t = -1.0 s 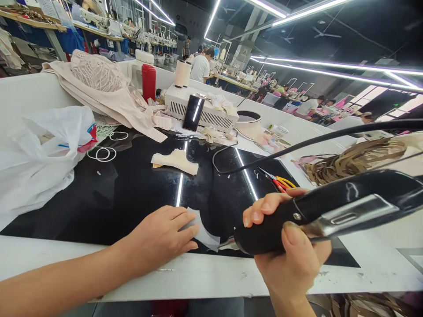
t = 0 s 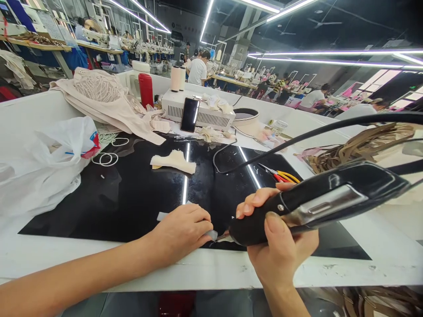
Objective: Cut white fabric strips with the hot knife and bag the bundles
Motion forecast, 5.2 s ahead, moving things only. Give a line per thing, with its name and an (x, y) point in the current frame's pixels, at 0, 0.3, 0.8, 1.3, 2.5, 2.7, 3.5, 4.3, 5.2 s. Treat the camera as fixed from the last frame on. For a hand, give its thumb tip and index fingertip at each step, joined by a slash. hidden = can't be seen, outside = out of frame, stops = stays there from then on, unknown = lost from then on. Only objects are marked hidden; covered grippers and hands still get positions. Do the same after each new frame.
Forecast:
black electric hot knife: (314, 203) (314, 203) (322, 198) (309, 194) (283, 192) (293, 198) (311, 201) (246, 175) (209, 171)
sheer white fabric piece: (209, 234) (211, 235) (212, 235) (213, 235) (193, 209) (190, 205) (209, 232) (180, 220) (174, 225)
right hand: (262, 207)/(280, 189) (263, 206)/(281, 189) (270, 201)/(286, 184) (263, 195)/(281, 180) (251, 199)/(273, 194) (252, 202)/(277, 192) (262, 202)/(281, 187) (205, 185)/(225, 167) (177, 179)/(194, 164)

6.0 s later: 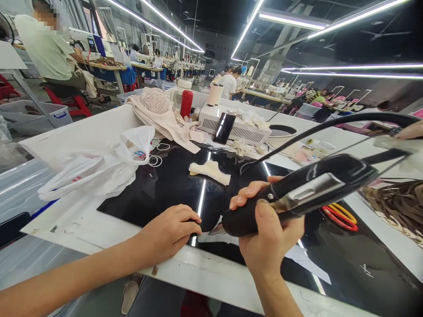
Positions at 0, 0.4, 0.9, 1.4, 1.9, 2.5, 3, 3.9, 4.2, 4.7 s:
black electric hot knife: (297, 195) (330, 196) (312, 189) (307, 189) (308, 197) (303, 201) (348, 201) (313, 184) (313, 185) (313, 193)
sheer white fabric piece: (215, 234) (225, 235) (226, 235) (224, 234) (222, 235) (218, 236) (217, 233) (217, 220) stops
left hand: (189, 229)/(200, 237) (215, 231)/(230, 226) (210, 252)/(230, 224) (209, 253)/(229, 223) (209, 252)/(229, 223) (209, 253)/(228, 227) (204, 215)/(200, 217) (215, 250)/(229, 219) stops
right hand: (254, 196)/(272, 183) (285, 193)/(304, 182) (270, 189)/(287, 178) (266, 188)/(284, 178) (263, 196)/(280, 184) (261, 203)/(277, 186) (295, 198)/(315, 187) (272, 184)/(290, 175) (271, 185)/(290, 176) (268, 191)/(287, 180)

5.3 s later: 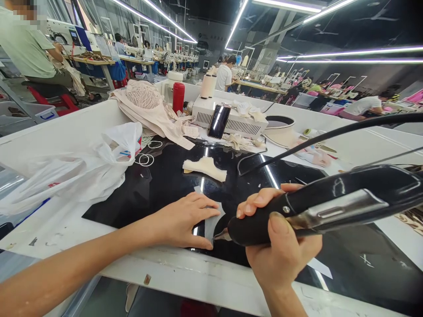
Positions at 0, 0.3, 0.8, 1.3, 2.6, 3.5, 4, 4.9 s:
black electric hot knife: (321, 205) (327, 205) (353, 197) (331, 201) (328, 205) (360, 201) (348, 199) (353, 200)
sheer white fabric piece: (211, 220) (214, 220) (225, 224) (221, 227) (223, 224) (232, 227) (233, 226) (224, 231)
left hand: (210, 252)/(225, 217) (211, 249)/(224, 215) (214, 228)/(217, 233) (215, 235)/(221, 235) (211, 253)/(226, 237) (221, 258)/(238, 235) (219, 254)/(238, 234) (219, 231)/(228, 214)
right hand: (266, 207)/(286, 190) (270, 207)/(289, 189) (303, 194)/(325, 183) (277, 201)/(297, 187) (275, 204)/(294, 188) (306, 195)/(330, 184) (296, 193)/(320, 182) (305, 190)/(331, 185)

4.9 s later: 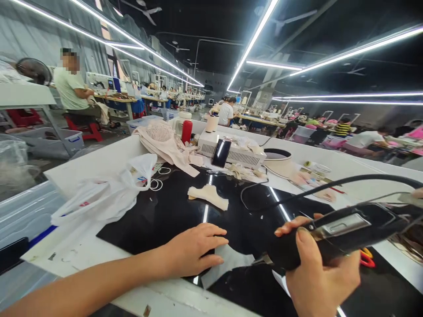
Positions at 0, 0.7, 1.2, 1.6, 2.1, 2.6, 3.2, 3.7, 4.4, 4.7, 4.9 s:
black electric hot knife: (337, 234) (342, 225) (345, 218) stops
sheer white fabric piece: (226, 262) (223, 257) (222, 255) (221, 252) (214, 205) (209, 194) (215, 196) stops
white paper pattern piece: (281, 281) (281, 281) (281, 281) (281, 281) (281, 281) (281, 281) (281, 281) (298, 287) outside outside outside

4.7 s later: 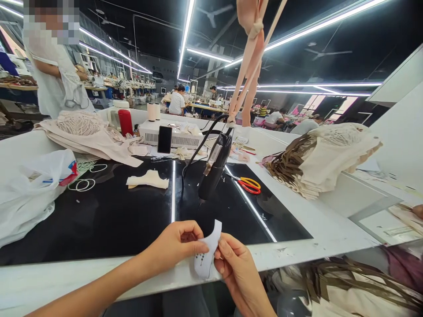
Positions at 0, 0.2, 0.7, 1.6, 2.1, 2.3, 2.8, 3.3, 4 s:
white paper pattern piece: (207, 251) (203, 258) (202, 262) (201, 274) (198, 274) (198, 274) (196, 272) (224, 267) (240, 205)
left hand: (210, 249)/(200, 246) (211, 241)/(198, 243) (209, 248)/(198, 247) (209, 243)/(205, 249) (208, 244)/(207, 249) (206, 245)/(206, 247) (206, 245)/(204, 246) (199, 227)/(197, 232) (195, 237)/(197, 233)
right hand: (218, 238)/(211, 244) (214, 245)/(205, 244) (215, 242)/(204, 247) (205, 252)/(201, 255) (203, 251)/(201, 254) (204, 251)/(204, 241) (205, 255)/(208, 261) (237, 243)/(230, 240) (242, 181)/(242, 189)

